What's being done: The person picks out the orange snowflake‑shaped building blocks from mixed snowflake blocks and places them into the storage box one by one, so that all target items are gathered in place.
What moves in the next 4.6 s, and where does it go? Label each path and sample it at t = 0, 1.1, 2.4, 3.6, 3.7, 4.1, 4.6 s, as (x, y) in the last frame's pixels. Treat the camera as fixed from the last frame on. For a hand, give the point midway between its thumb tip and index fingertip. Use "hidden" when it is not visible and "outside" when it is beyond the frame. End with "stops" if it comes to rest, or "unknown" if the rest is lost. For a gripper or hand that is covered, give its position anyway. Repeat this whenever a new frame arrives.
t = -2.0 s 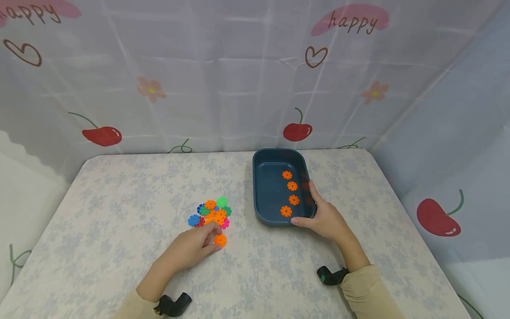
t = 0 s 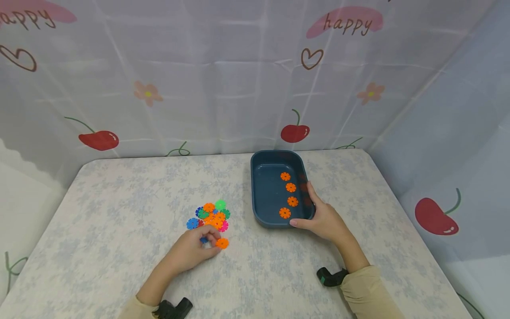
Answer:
orange snowflake block: (223, 244) (224, 236) (274, 201) (272, 212) stops
left hand: (223, 246) (230, 237) (279, 204) (277, 211) (279, 209) (259, 189) (213, 217)

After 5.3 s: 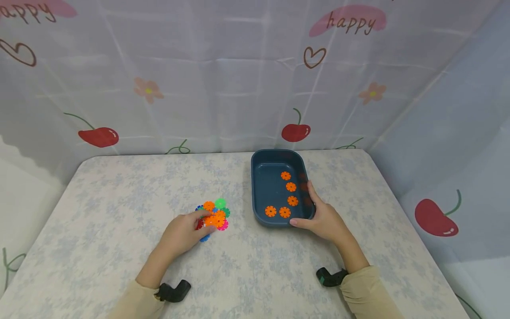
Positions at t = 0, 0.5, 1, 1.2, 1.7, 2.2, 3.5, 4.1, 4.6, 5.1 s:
orange snowflake block: (210, 222) (212, 221) (234, 204) (251, 195) (276, 192) (280, 198) stops
left hand: (216, 223) (216, 224) (238, 206) (255, 197) (280, 194) (284, 199) (286, 200) (293, 193) (255, 185) (220, 213)

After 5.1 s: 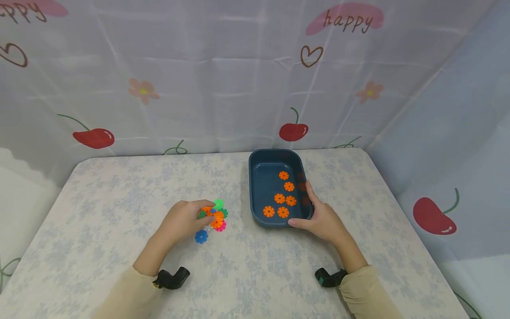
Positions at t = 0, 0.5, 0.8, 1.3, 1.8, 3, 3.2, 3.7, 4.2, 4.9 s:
orange snowflake block: (218, 222) (219, 220) (220, 223) (219, 224) (225, 215) (270, 195) stops
left hand: (217, 214) (220, 223) (226, 225) (225, 225) (230, 216) (274, 196) (276, 198) (274, 200) (274, 182) (205, 199)

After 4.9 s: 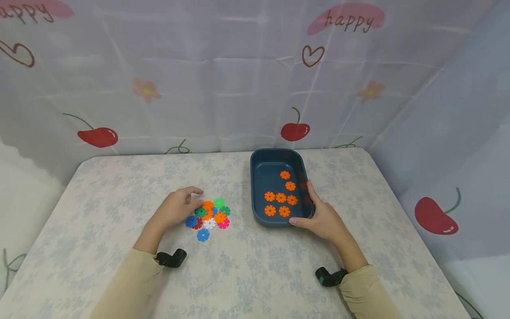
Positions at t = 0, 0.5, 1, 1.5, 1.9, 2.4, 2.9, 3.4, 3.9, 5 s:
orange snowflake block: (208, 206) (210, 202) (214, 201) (213, 196) (211, 193) (210, 193) (211, 193) (232, 182) (269, 181) (279, 186)
left hand: (207, 197) (213, 204) (218, 202) (217, 197) (215, 192) (213, 194) (215, 194) (236, 184) (274, 183) (283, 188)

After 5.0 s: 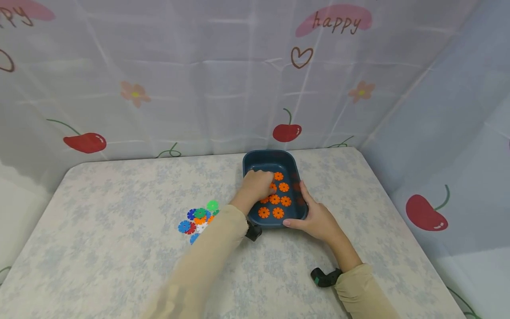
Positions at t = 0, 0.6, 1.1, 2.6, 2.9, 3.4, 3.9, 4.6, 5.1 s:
orange snowflake block: (213, 221) (213, 221) hidden (214, 220) (216, 220) (221, 222) (222, 222) (248, 185) (263, 180)
left hand: (276, 189) (277, 189) (280, 177) (214, 221) (218, 222) (225, 223) (226, 222) (252, 187) (267, 181)

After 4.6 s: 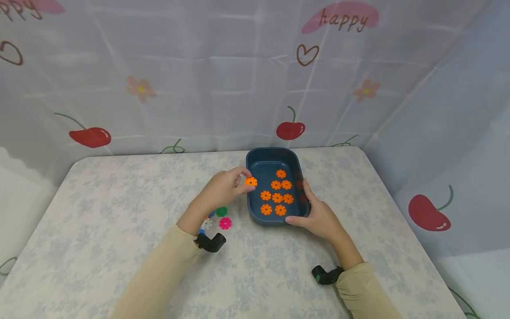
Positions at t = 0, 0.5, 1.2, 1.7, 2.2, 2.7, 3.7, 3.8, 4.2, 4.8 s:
orange snowflake block: (251, 183) (266, 178) (266, 185) stops
left hand: (255, 184) (270, 179) (270, 186) (271, 182) (250, 162) (204, 196) (206, 217) (207, 217) (209, 215) (212, 215)

